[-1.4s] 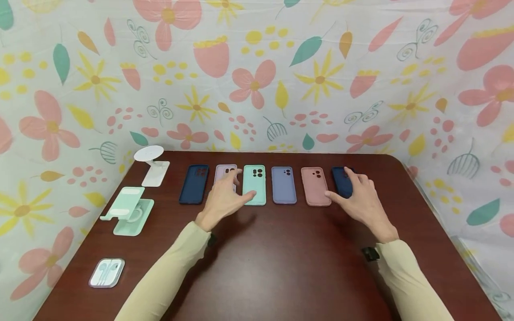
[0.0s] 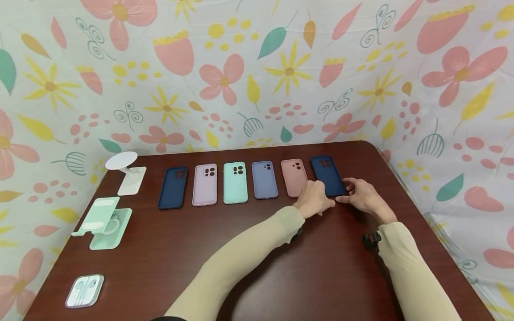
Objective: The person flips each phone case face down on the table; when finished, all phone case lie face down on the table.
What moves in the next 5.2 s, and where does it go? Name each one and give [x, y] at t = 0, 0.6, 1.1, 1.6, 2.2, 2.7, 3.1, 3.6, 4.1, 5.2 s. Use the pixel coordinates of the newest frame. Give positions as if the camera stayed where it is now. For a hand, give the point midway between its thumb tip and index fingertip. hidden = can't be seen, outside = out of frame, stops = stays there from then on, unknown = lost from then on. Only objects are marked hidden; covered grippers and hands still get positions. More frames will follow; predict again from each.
left hand: [337, 205] [334, 200] [339, 198] [347, 193] [345, 183] [335, 175] [335, 177] [334, 185] [338, 193] [329, 195]

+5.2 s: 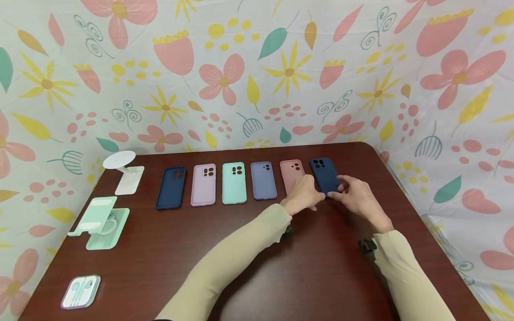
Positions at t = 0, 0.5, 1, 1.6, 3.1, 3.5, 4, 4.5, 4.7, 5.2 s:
left hand: [328, 196] [309, 196] [304, 200] [299, 198] [314, 191] [309, 188] [301, 179] [299, 177] [298, 177] [299, 181]
right hand: [342, 185] [321, 187] [314, 190] [313, 190] [314, 182] [308, 185] [303, 192] [304, 193] [306, 192] [310, 191]

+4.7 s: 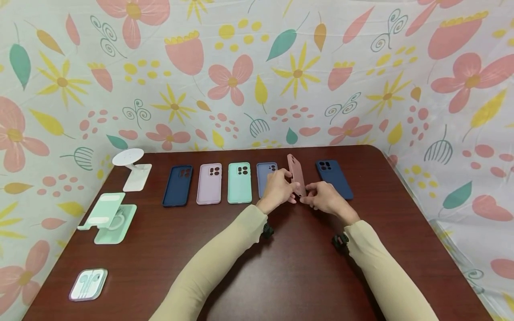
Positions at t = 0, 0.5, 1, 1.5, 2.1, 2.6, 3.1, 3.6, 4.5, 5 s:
left hand: [304, 179] [305, 183] [307, 194] [307, 199] [299, 185] [271, 187] [273, 198] [273, 198] [285, 191] [286, 186]
right hand: [311, 194] [316, 193] [320, 191] [321, 192] [312, 188] [292, 190] [284, 195] [286, 191] [287, 186] [286, 184]

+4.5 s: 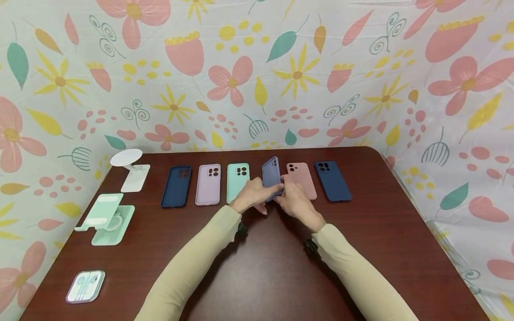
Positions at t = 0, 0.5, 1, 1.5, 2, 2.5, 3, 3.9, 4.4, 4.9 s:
left hand: [284, 192] [285, 187] [279, 181] [273, 181] [270, 184] [272, 191] [275, 198] [263, 190] [244, 188] [240, 193]
right hand: [286, 187] [285, 185] [280, 192] [279, 194] [283, 194] [286, 193] [288, 192] [273, 192] [260, 194] [255, 197]

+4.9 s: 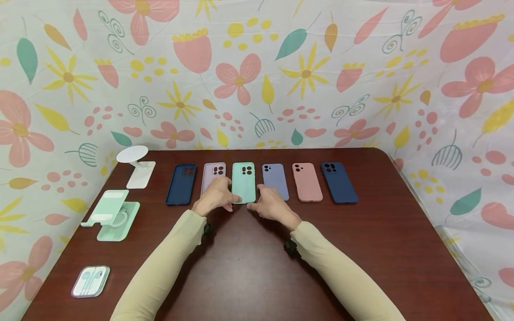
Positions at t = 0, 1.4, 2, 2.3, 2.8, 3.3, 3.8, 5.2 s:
left hand: [245, 192] [251, 191] [257, 190] [259, 189] [257, 187] [253, 186] [246, 181] [245, 192]
right hand: [260, 196] [260, 195] [260, 191] [260, 188] [258, 187] [253, 193] [250, 196] [259, 200]

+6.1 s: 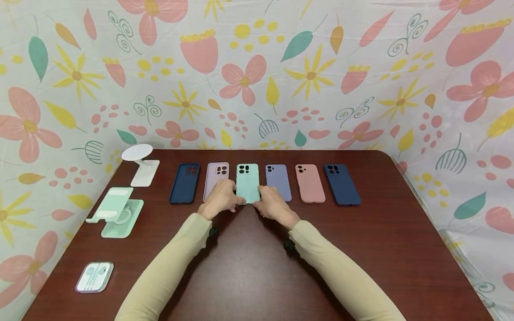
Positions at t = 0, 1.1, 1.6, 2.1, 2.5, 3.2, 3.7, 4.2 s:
left hand: [249, 196] [219, 189] [215, 192] [216, 192] [216, 193] [223, 187] [226, 188] [221, 188]
right hand: [263, 201] [234, 195] [229, 196] [229, 199] [230, 195] [229, 190] [226, 188] [222, 190]

